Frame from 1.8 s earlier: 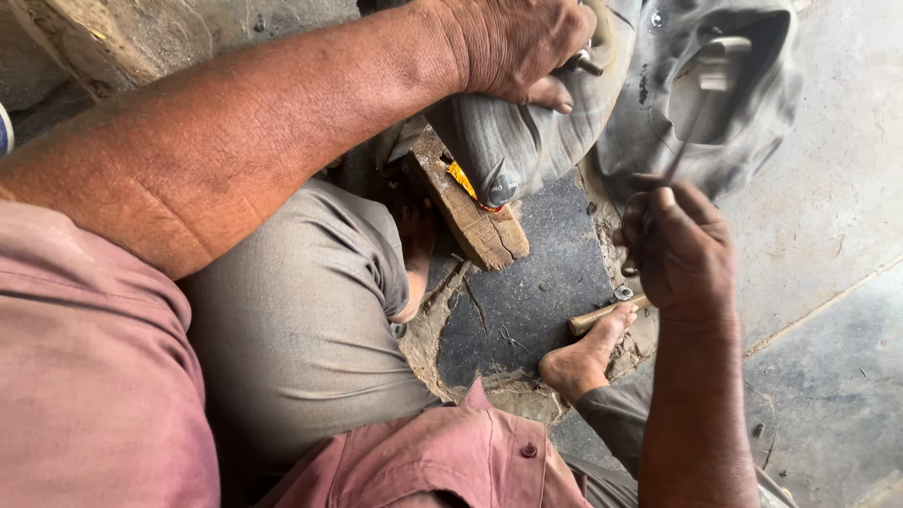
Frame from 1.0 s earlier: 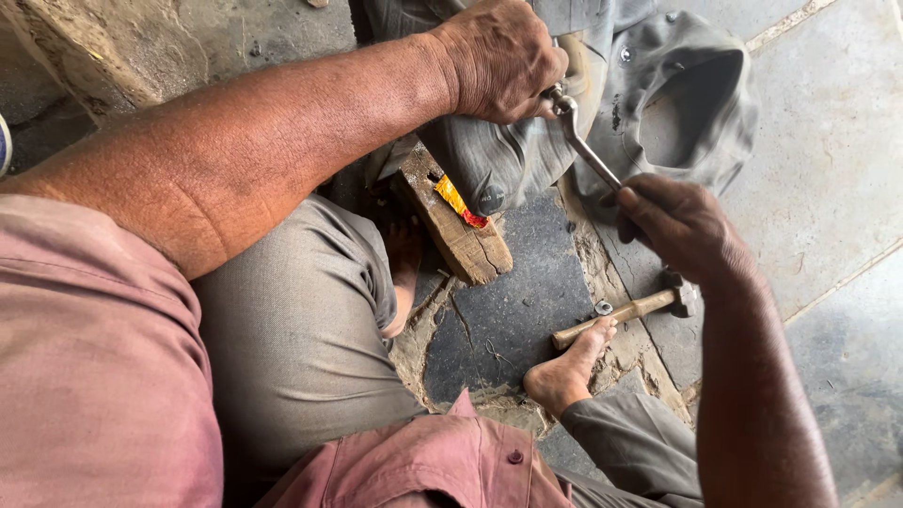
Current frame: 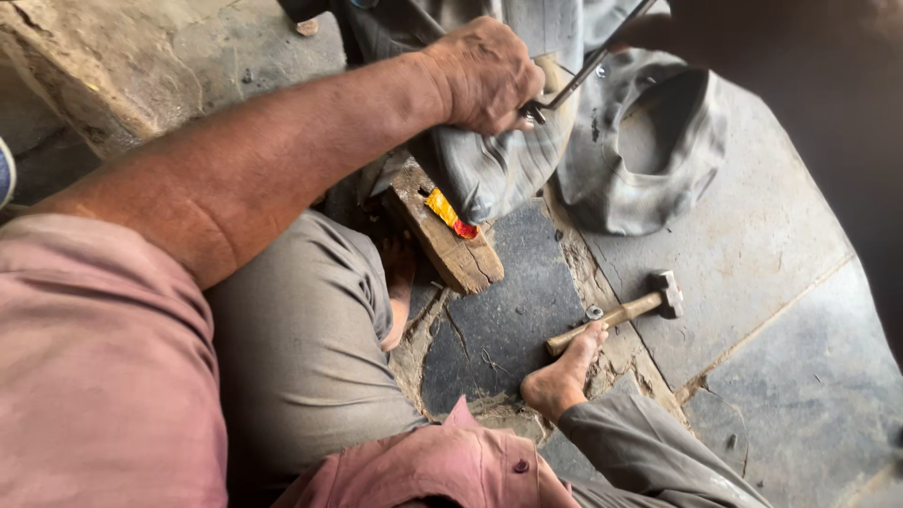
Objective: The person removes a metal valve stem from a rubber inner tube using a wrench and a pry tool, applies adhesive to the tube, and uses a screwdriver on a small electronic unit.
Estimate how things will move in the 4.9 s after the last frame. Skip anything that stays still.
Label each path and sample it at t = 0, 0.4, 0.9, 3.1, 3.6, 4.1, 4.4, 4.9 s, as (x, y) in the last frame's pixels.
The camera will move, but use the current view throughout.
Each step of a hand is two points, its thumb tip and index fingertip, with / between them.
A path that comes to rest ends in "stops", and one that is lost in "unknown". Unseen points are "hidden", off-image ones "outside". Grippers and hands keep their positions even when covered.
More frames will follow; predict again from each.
metal ring wrench: (600, 54) (624, 68) (610, 106) (590, 251) (543, 254) (504, 257) stops
grey rubber inner tube with valve stem: (497, 138) (505, 142) (508, 148) hidden hidden hidden (517, 22) outside
left hand: (528, 128)/(503, 89) (537, 117)/(514, 83) (536, 109)/(511, 82) unknown
right hand: (654, 46)/(703, 35) (654, 72)/(715, 47) (629, 115)/(689, 134) (620, 265)/(631, 290) (482, 235)/(497, 222) (464, 235)/(476, 223) (556, 295)/(567, 271) (571, 289)/(590, 250)

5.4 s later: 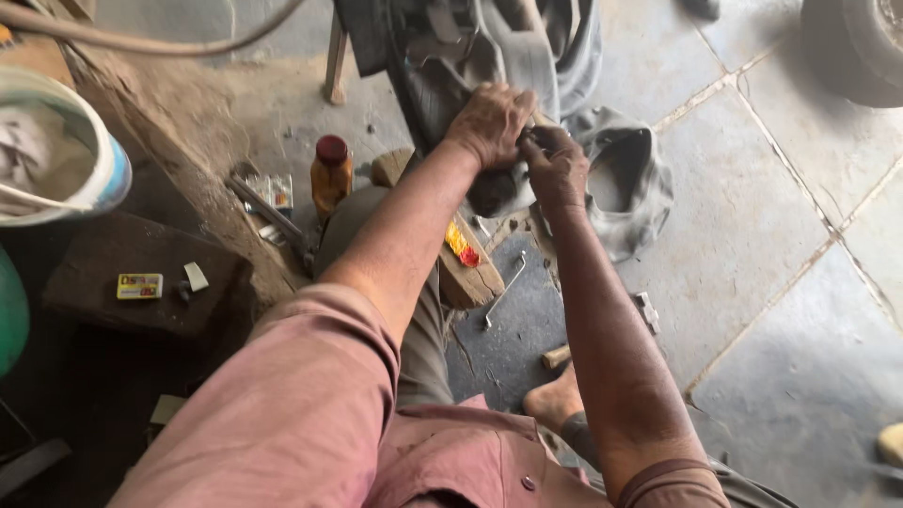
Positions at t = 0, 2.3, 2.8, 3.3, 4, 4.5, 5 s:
green-handled screwdriver: hidden hidden (235, 378) (265, 347) (343, 267) (550, 146) (548, 125)
grey rubber inner tube with valve stem: (487, 78) hidden hidden hidden (472, 97) (464, 67) (460, 75)
left hand: (527, 138)/(524, 108) (137, 434)/(128, 444) (207, 423)/(198, 432) (254, 366)/(239, 379) (338, 255)/(321, 244) (495, 113)/(497, 93) (506, 115)/(500, 98)

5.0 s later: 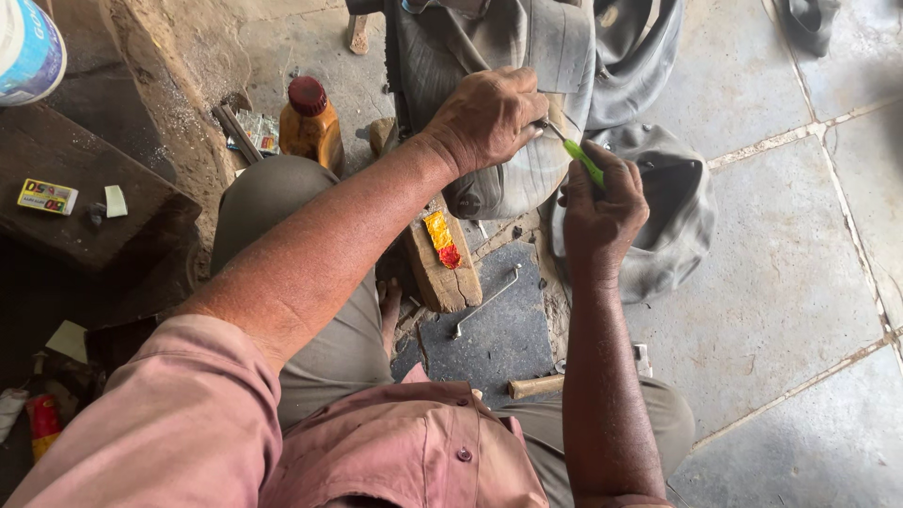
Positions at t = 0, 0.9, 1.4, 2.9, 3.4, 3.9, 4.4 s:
green-handled screwdriver: (581, 158) (562, 129) (558, 131) (551, 137) stops
grey rubber inner tube with valve stem: (501, 78) (492, 75) (486, 60) (487, 79) (475, 74) (476, 73) (479, 83)
left hand: (540, 134)/(538, 114) (537, 111)/(531, 114) (530, 119)/(532, 122) (533, 116)/(531, 126) (532, 115)/(528, 125) (521, 115)/(533, 113) (530, 116)/(529, 118)
right hand: (577, 163)/(584, 145) (569, 126)/(568, 131) (554, 140)/(565, 136) (552, 144)/(571, 157) (550, 134)/(558, 151) (544, 141)/(553, 135) (549, 125)/(555, 140)

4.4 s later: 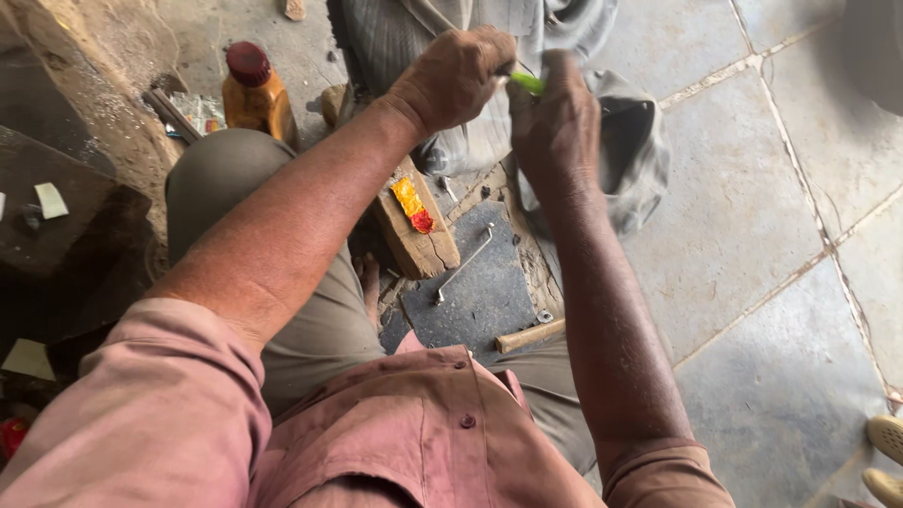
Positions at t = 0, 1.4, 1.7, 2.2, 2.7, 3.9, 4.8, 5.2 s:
green-handled screwdriver: (528, 83) (512, 81) (520, 84) (517, 79) (521, 81) (520, 89) (554, 201) (569, 209)
grey rubber inner tube with valve stem: (444, 35) (422, 22) (422, 23) (423, 26) (418, 28) (407, 21) (414, 24) (408, 40)
left hand: (501, 66)/(500, 69) (489, 69)/(499, 58) (494, 73)/(503, 54) (491, 69)/(503, 50) (491, 66)/(501, 51) (490, 77)/(504, 60) (485, 57)/(480, 66) (499, 77)/(487, 85)
right hand: (525, 72)/(532, 87) (521, 76)/(530, 91) (533, 78)/(544, 110) (527, 77)/(537, 98) (520, 69)/(531, 74) (515, 83)/(516, 73) (573, 191)/(557, 173) (550, 200)/(540, 183)

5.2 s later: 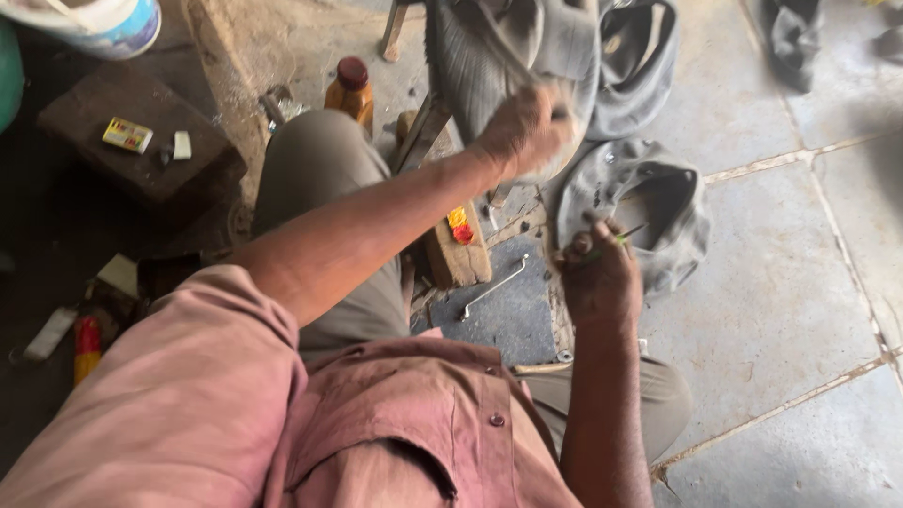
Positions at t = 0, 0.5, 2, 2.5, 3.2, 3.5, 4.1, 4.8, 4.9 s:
green-handled screwdriver: (612, 243) (551, 270) (480, 286) (523, 297) (528, 309) (527, 319) (514, 326) stops
small dark box of parts: (174, 298) (174, 298) (416, 263) (484, 272) (488, 278) (483, 305) (467, 319) (457, 337) (453, 335)
grey rubber inner tube with valve stem: (515, 71) (496, 208) stops
left hand: (570, 123)/(558, 129) (497, 247)/(480, 264) (378, 256)/(348, 265) (442, 310)/(457, 231) (440, 274)/(435, 238) (446, 278)/(464, 249) (453, 303)/(434, 285) (467, 296)/(446, 281) (465, 293)/(438, 269)
right hand: (596, 231)/(590, 216) (504, 269)/(505, 251) (460, 299)/(442, 283) (498, 318)/(486, 285) (496, 328)/(501, 315) (497, 347)/(487, 299) (481, 350)/(472, 300) (480, 359)/(479, 316) (472, 363)/(468, 306)

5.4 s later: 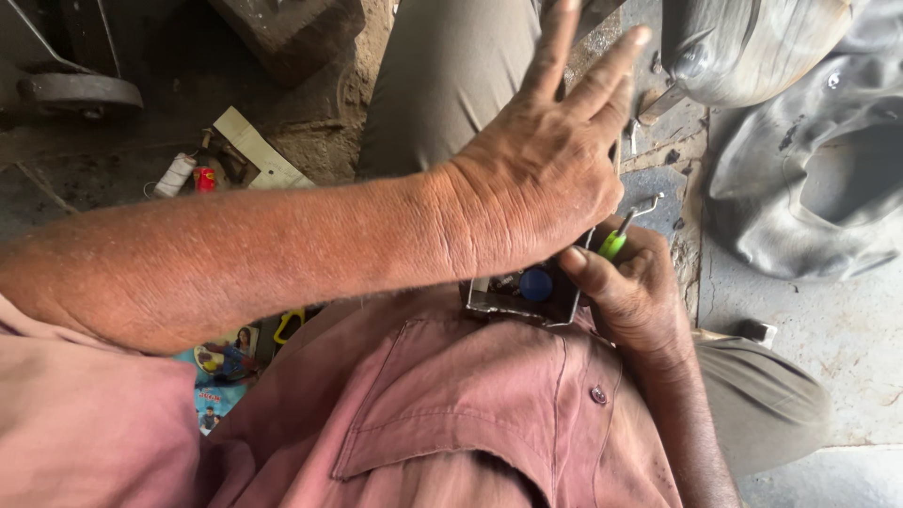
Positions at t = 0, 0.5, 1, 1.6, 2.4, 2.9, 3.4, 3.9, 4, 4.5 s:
green-handled screwdriver: (612, 244) (593, 245) (580, 240) (572, 183) (408, 147) (588, 166) (672, 193) (852, 90) (842, 76) (825, 56)
small dark box of parts: (536, 275) (522, 277) (511, 272) (490, 167) (227, 213) (261, 187) hidden hidden hidden hidden
grey rubber inner tube with valve stem: (755, 45) (755, 45) (755, 45) (755, 45) (755, 45) (755, 45) (755, 45) outside outside outside
left hand: (573, 197)/(549, 187) (571, 163)/(536, 170) (559, 168)/(533, 179) (454, 137)/(452, 138) (207, 182)/(197, 173) (257, 141)/(247, 137) (631, 164)/(603, 165) (758, 36)/(778, 19) (758, 48)/(774, 16) (770, 41)/(767, 16)
right hand: (570, 258)/(557, 238) (537, 254)/(538, 229) (534, 249)/(534, 242) (523, 196)/(525, 193) (383, 167)/(375, 144) (544, 169)/(537, 150) (626, 182)/(641, 161) (810, 69)/(813, 70) (799, 58)/(802, 61) (795, 25)/(801, 26)

